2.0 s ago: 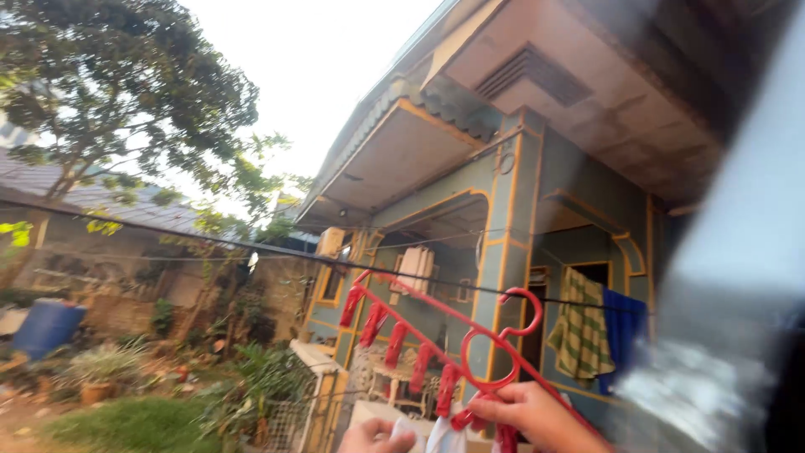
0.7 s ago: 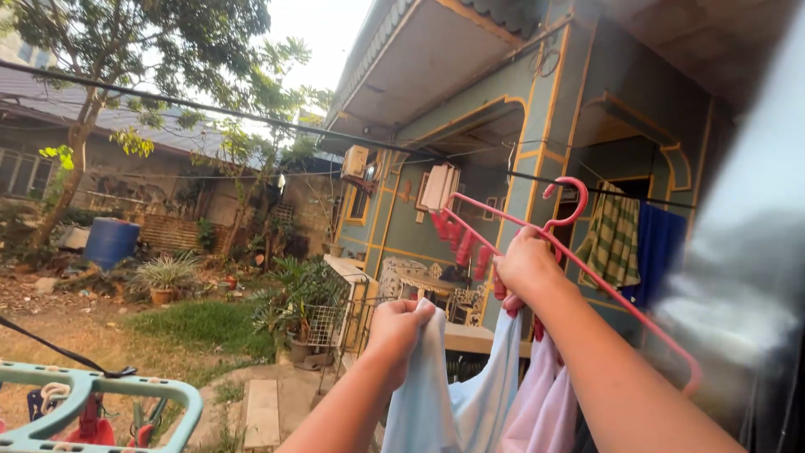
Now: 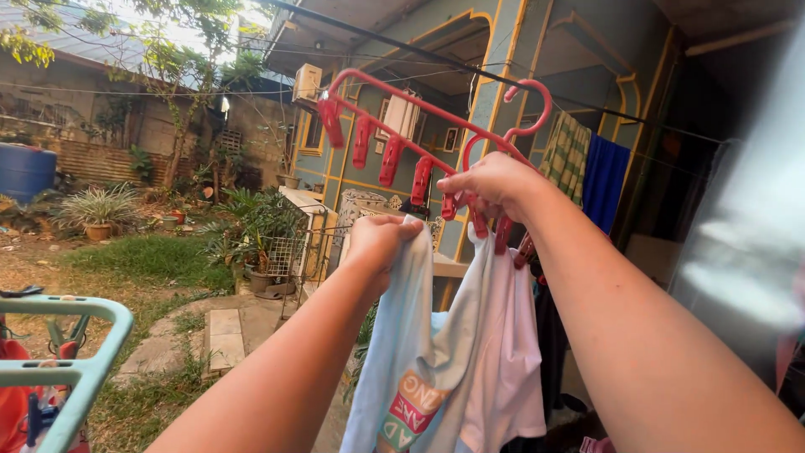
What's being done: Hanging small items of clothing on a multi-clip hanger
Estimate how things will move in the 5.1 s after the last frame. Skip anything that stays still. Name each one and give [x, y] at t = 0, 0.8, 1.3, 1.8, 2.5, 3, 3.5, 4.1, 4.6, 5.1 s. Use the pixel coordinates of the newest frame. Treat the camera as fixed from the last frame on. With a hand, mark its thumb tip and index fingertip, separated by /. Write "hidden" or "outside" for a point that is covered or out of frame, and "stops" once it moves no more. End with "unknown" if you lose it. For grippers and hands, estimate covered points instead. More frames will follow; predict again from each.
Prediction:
red clip hanger: [472, 157] [459, 132] [451, 128] [459, 144] [466, 155] [469, 154] [483, 164] stops
light blue printed baby onesie: [415, 359] [403, 355] [408, 330] [398, 351] [421, 349] [425, 364] [461, 349] [803, 405] outside outside
left hand: [431, 225]/[424, 225] [425, 210]/[422, 210] [454, 179]/[445, 175] [401, 205]/[410, 194] [424, 196]/[420, 199] [438, 198]/[437, 208] [446, 288]/[443, 286] [429, 356]/[417, 367] outside outside
right hand: [440, 186]/[453, 193] [428, 162]/[450, 162] [425, 141]/[442, 152] [434, 185]/[436, 181] [442, 201]/[450, 193] [435, 203]/[454, 193] [451, 276]/[445, 226] [491, 383]/[473, 320] outside outside

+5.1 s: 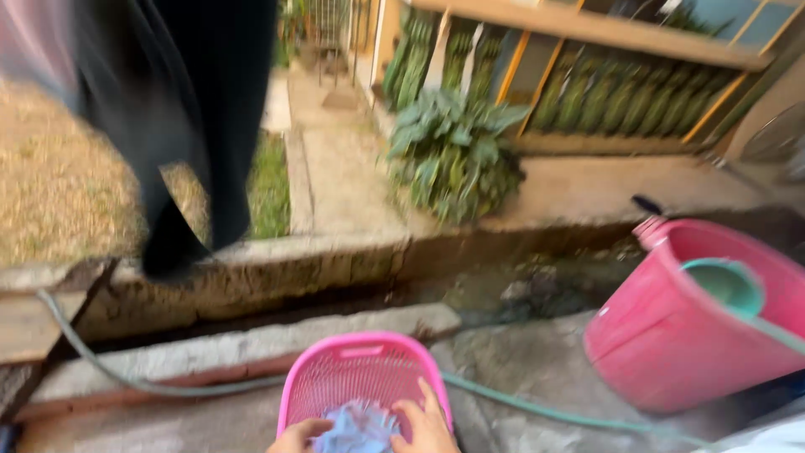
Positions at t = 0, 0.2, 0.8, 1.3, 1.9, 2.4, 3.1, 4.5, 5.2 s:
blue and white striped baby onesie: [356, 428] [356, 428] [385, 438] [363, 422] [469, 301] hidden hidden hidden hidden
left hand: [335, 452]/[336, 426] outside/[353, 437] [377, 408]/[379, 398] [371, 429]/[363, 396] [423, 291]/[422, 285] unknown
right hand: [396, 440]/[393, 409] outside [368, 452]/[367, 438] [380, 381]/[368, 375] [459, 319]/[461, 261] unknown

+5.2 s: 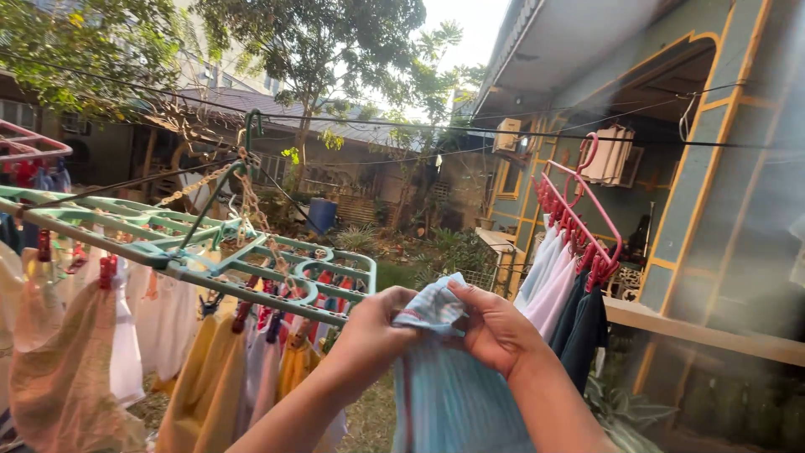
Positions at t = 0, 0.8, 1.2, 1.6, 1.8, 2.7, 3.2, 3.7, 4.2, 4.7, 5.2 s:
red clip hanger: [576, 214] [576, 214] [576, 214] [576, 214] [576, 214] [576, 214] [576, 214] [580, 202] [607, 206] [600, 199] [578, 202]
blue and white striped baby onesie: [447, 377] [465, 389] [467, 355] [487, 332] [483, 326] [494, 317] [442, 318] [455, 270] [465, 260] [488, 262] [512, 264]
left hand: [423, 334]/[418, 323] [476, 291]/[473, 301] [466, 293]/[464, 304] [409, 341]/[402, 341] [404, 307]/[407, 313] [418, 338]/[427, 346] [463, 257]/[463, 262] [460, 267]/[457, 268] [467, 250]/[463, 262] unknown
right hand: [450, 286]/[446, 285] [480, 281]/[479, 268] [494, 292]/[491, 277] [558, 288]/[547, 284] [562, 299]/[545, 298] [535, 287]/[521, 283] [459, 261]/[454, 255] [545, 215]/[543, 215] [572, 215]/[571, 202] [534, 222]/[550, 234] [553, 243]/[544, 237]

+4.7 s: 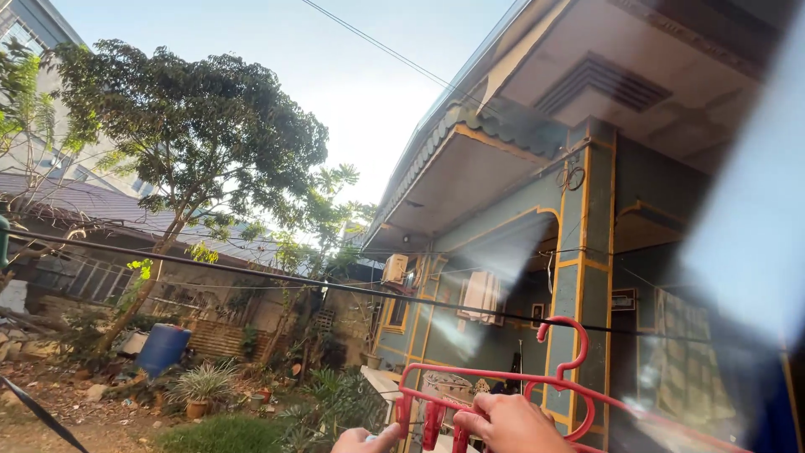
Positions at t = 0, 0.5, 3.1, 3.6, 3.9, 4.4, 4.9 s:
red clip hanger: [553, 403] [535, 412] [538, 429] [517, 411] [514, 413] [534, 423] [533, 413]
right hand: [456, 415]/[475, 431] outside/[473, 442] [446, 424]/[451, 450] [445, 430]/[453, 448] [449, 435]/outside [447, 419]/[447, 430] [437, 405]/[440, 412]

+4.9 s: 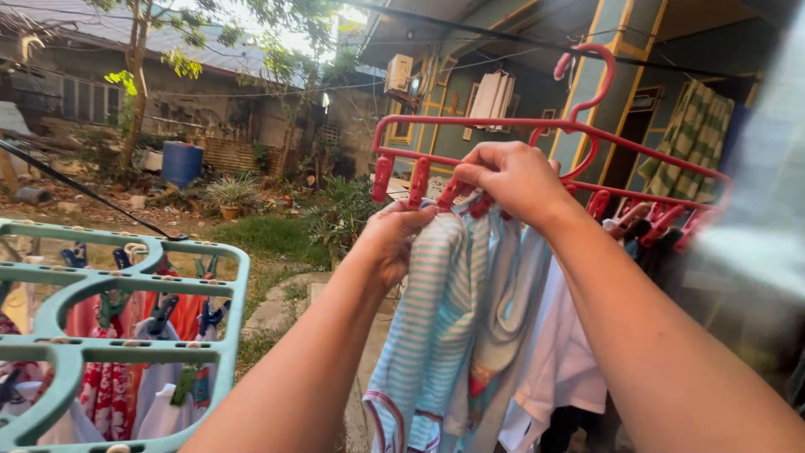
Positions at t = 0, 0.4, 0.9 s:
blue and white striped baby onesie: [428, 327] [437, 339] [458, 319]
left hand: [438, 208]/[429, 202] [448, 204]/[443, 195] [450, 208]/[444, 194]
right hand: [451, 169]/[453, 177] [462, 176]/[467, 186] [466, 164]/[468, 179]

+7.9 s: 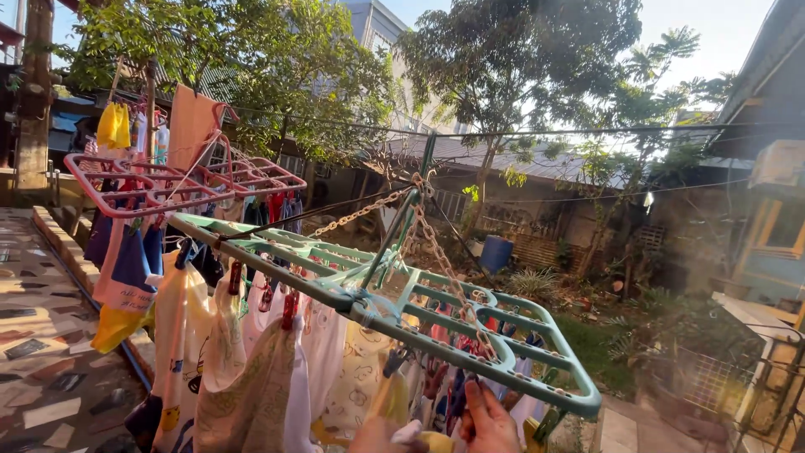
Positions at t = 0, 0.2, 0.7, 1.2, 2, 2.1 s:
small white garment: [409, 437] [406, 438] [412, 452] outside outside outside
left hand: [429, 448]/outside [415, 420]/[405, 431] [412, 408]/[413, 402] [413, 409]/[412, 399] [435, 373]/[449, 385] [455, 382]/[469, 398]
right hand: [471, 383]/[468, 377] [452, 379]/[451, 379] [440, 387]/[440, 376] [437, 392]/[438, 382] outside/[435, 415] outside/[460, 428]

